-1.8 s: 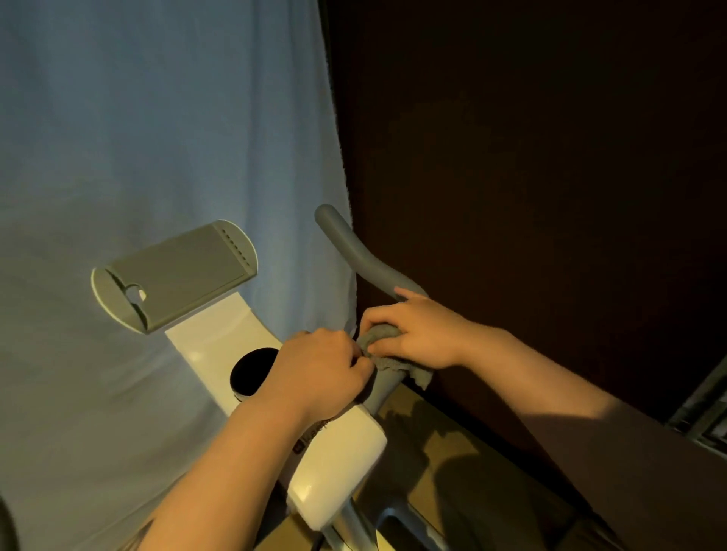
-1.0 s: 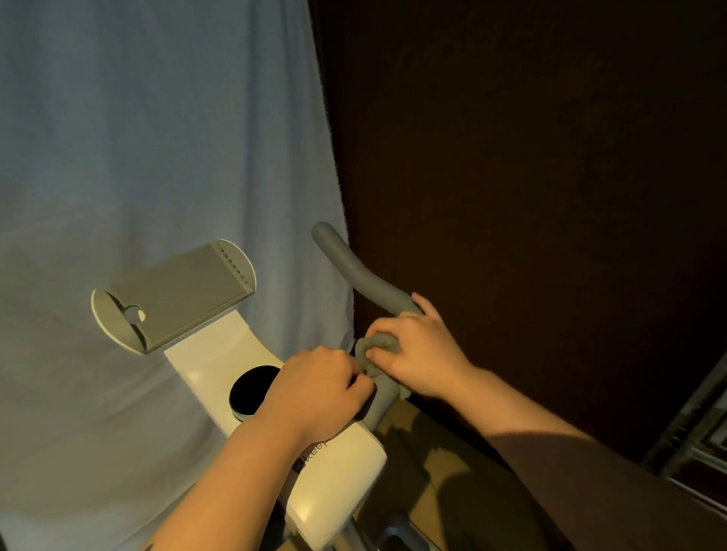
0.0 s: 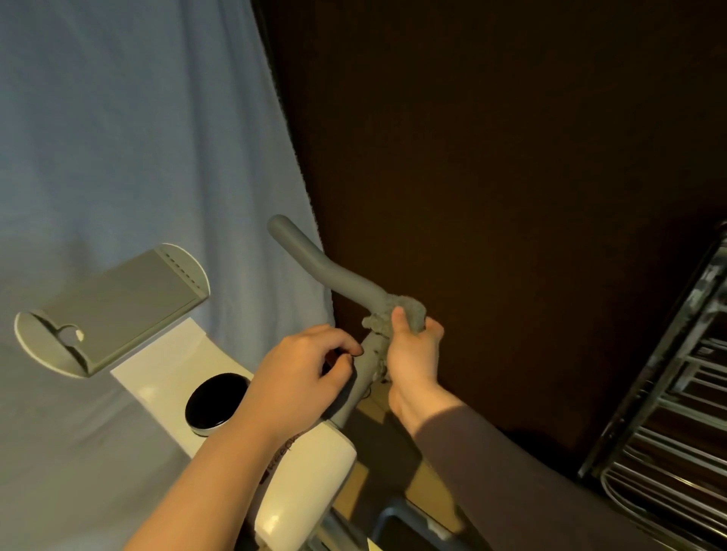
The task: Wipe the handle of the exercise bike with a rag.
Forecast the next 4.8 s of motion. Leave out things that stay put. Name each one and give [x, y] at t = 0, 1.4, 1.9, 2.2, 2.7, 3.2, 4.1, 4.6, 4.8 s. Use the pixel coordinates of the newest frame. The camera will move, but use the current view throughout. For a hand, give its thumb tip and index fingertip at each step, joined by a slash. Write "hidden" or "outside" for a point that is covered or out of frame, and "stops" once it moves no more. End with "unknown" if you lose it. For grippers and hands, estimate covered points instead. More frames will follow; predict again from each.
gray rag: [394, 324] [376, 359] [341, 366] [343, 361] [370, 345] [356, 352] [356, 353] [368, 327] [379, 331]
left hand: [352, 351]/[368, 349] [332, 349]/[348, 356] [309, 342]/[330, 335] [303, 344]/[321, 344] [348, 353]/[336, 347] [373, 382]/[335, 355] [375, 380]/[338, 356] [376, 380]/[346, 348] [361, 360]/[356, 359]
right hand: [394, 308]/[415, 311] [379, 342]/[394, 323] [326, 373]/[321, 366] [328, 361]/[328, 369] [351, 337]/[348, 340] [331, 366]/[329, 355] [334, 363]/[329, 356] [353, 332]/[342, 311] [364, 337]/[375, 298]

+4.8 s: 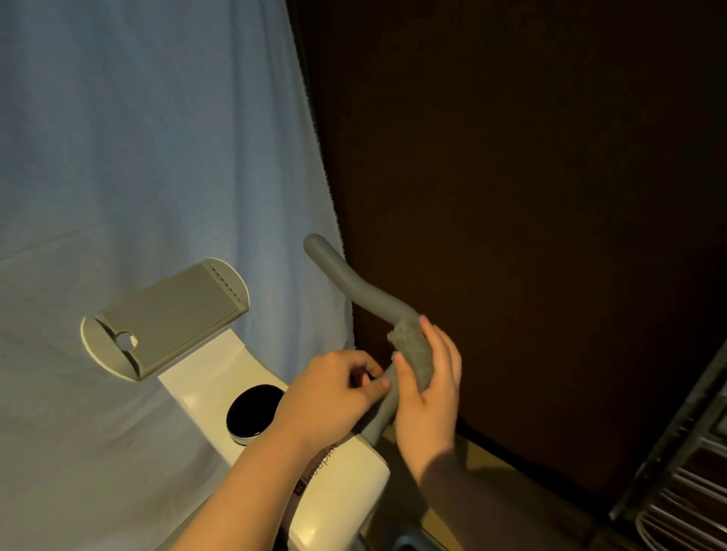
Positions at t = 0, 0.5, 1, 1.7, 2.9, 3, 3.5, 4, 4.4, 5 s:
gray rag: [412, 351] [401, 386] [377, 391] [343, 405] [313, 451] [315, 449] [375, 480] [389, 439] [415, 394] [421, 374]
left hand: [394, 379]/[388, 378] [362, 384]/[371, 381] [329, 417]/[347, 408] [326, 450]/[340, 451] [270, 483]/[286, 469] [271, 486]/[293, 466] [283, 496]/[308, 462] [313, 488]/[336, 461] [389, 405]/[399, 397] [389, 383]/[402, 374]
right hand: [397, 356]/[410, 319] [397, 377]/[424, 357] [367, 390]/[378, 349] [328, 402]/[336, 390] [304, 458]/[305, 411] [310, 459]/[315, 413] [358, 476]/[391, 454] [366, 442]/[391, 417] [393, 393]/[415, 391] [407, 361]/[419, 373]

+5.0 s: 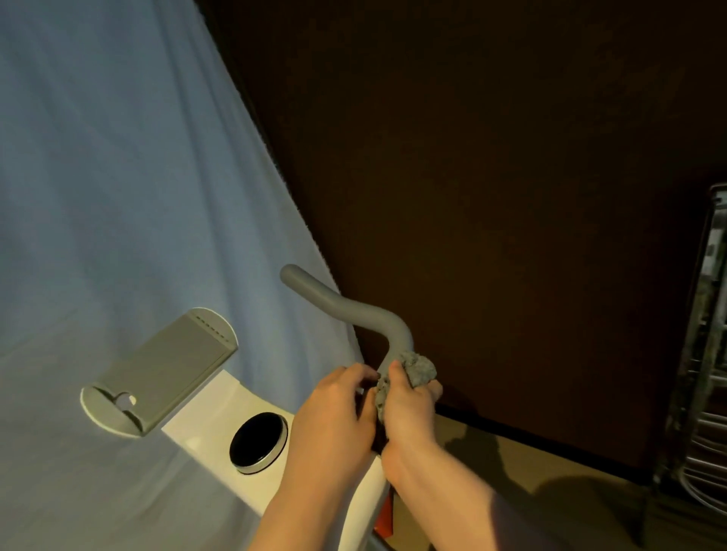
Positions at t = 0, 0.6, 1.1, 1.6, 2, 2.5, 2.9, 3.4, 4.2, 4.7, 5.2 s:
gray rag: [411, 371] [415, 362] [407, 379] [409, 382] [406, 371] [407, 372] [400, 372] [403, 372] [356, 398] [365, 388] [361, 402]
left hand: [377, 385]/[387, 373] [387, 383]/[392, 367] [377, 386]/[383, 377] [376, 384]/[383, 377] [376, 383]/[383, 377] [376, 384]/[382, 378] [377, 383]/[382, 378] [376, 383]/[380, 380] [339, 413]/[347, 424] [334, 411]/[343, 419] [329, 413]/[340, 426]
right hand: [394, 362]/[410, 371] [397, 356]/[417, 349] [388, 370]/[401, 377] [384, 377]/[403, 384] [383, 365]/[409, 371] [387, 365]/[401, 377] [391, 344]/[405, 365] [405, 318]/[383, 348] [336, 399]/[340, 378] [339, 390]/[344, 376] [345, 410]/[330, 389]

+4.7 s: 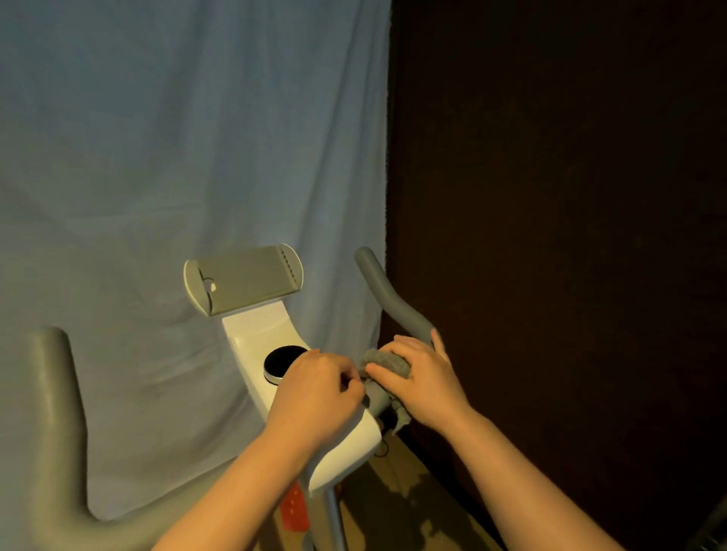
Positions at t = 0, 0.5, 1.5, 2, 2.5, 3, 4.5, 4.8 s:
gray rag: [387, 370] [380, 379] [390, 382] [384, 381] [388, 372] [426, 341] [427, 367] [419, 362]
left hand: [357, 373]/[360, 384] [353, 373]/[356, 388] [357, 373]/[362, 383] [357, 378]/[357, 390] [358, 376]/[361, 387] [386, 369]/[380, 376] [398, 358]/[390, 372] [392, 357]/[390, 370]
right hand: [368, 360]/[374, 354] [366, 377]/[360, 356] [386, 357]/[379, 345] [366, 384]/[365, 363] [376, 370]/[374, 353] [415, 336]/[428, 321] [426, 356]/[441, 362] [417, 355]/[437, 337]

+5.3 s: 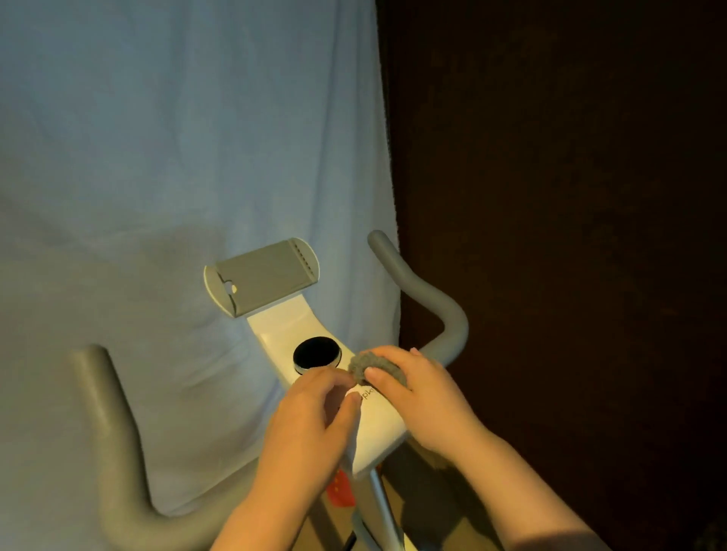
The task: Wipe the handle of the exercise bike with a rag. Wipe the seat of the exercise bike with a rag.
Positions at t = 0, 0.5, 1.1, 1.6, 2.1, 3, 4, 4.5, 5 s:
gray rag: [376, 368] [344, 405] outside outside hidden hidden hidden hidden hidden
left hand: [361, 389]/[364, 383] [302, 445]/[295, 468] outside outside outside unknown
right hand: [363, 370]/[356, 358] [341, 421]/[331, 392] outside outside unknown

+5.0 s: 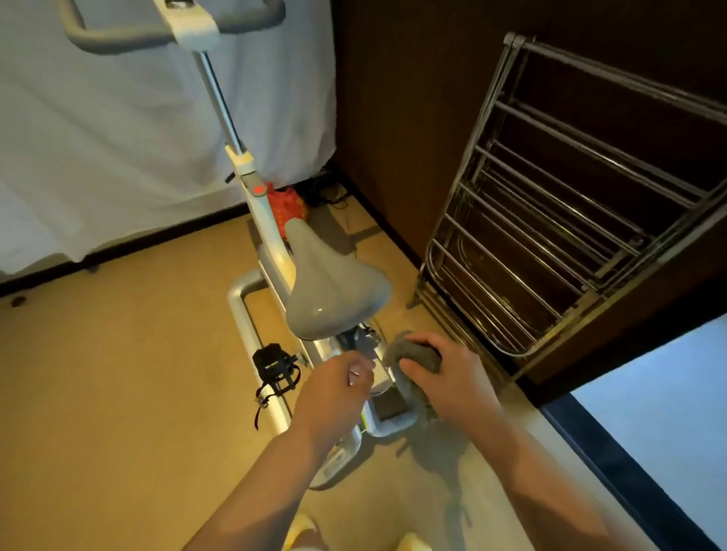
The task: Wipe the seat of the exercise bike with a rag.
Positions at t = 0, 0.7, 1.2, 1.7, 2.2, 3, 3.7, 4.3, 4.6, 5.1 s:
gray rag: [412, 360] [386, 305] [388, 270] [380, 273] [387, 298] [389, 278] [365, 257] [365, 265] [373, 270] [384, 284]
left hand: [367, 366]/[379, 365] [352, 320]/[359, 306] [361, 285]/[353, 278] [359, 286]/[356, 278] [353, 302]/[356, 273] [343, 281]/[344, 273] [338, 284]/[343, 276] [341, 289]/[343, 276] [344, 290]/[346, 278] [362, 288]/[360, 280]
right hand: [402, 362]/[401, 342] [378, 296]/[400, 292] [378, 267]/[382, 258] [373, 264]/[371, 245] [372, 294]/[397, 288] [385, 280]/[392, 255] [365, 256]/[350, 241] [356, 268]/[347, 246] [366, 273]/[363, 246] [378, 286]/[392, 261]

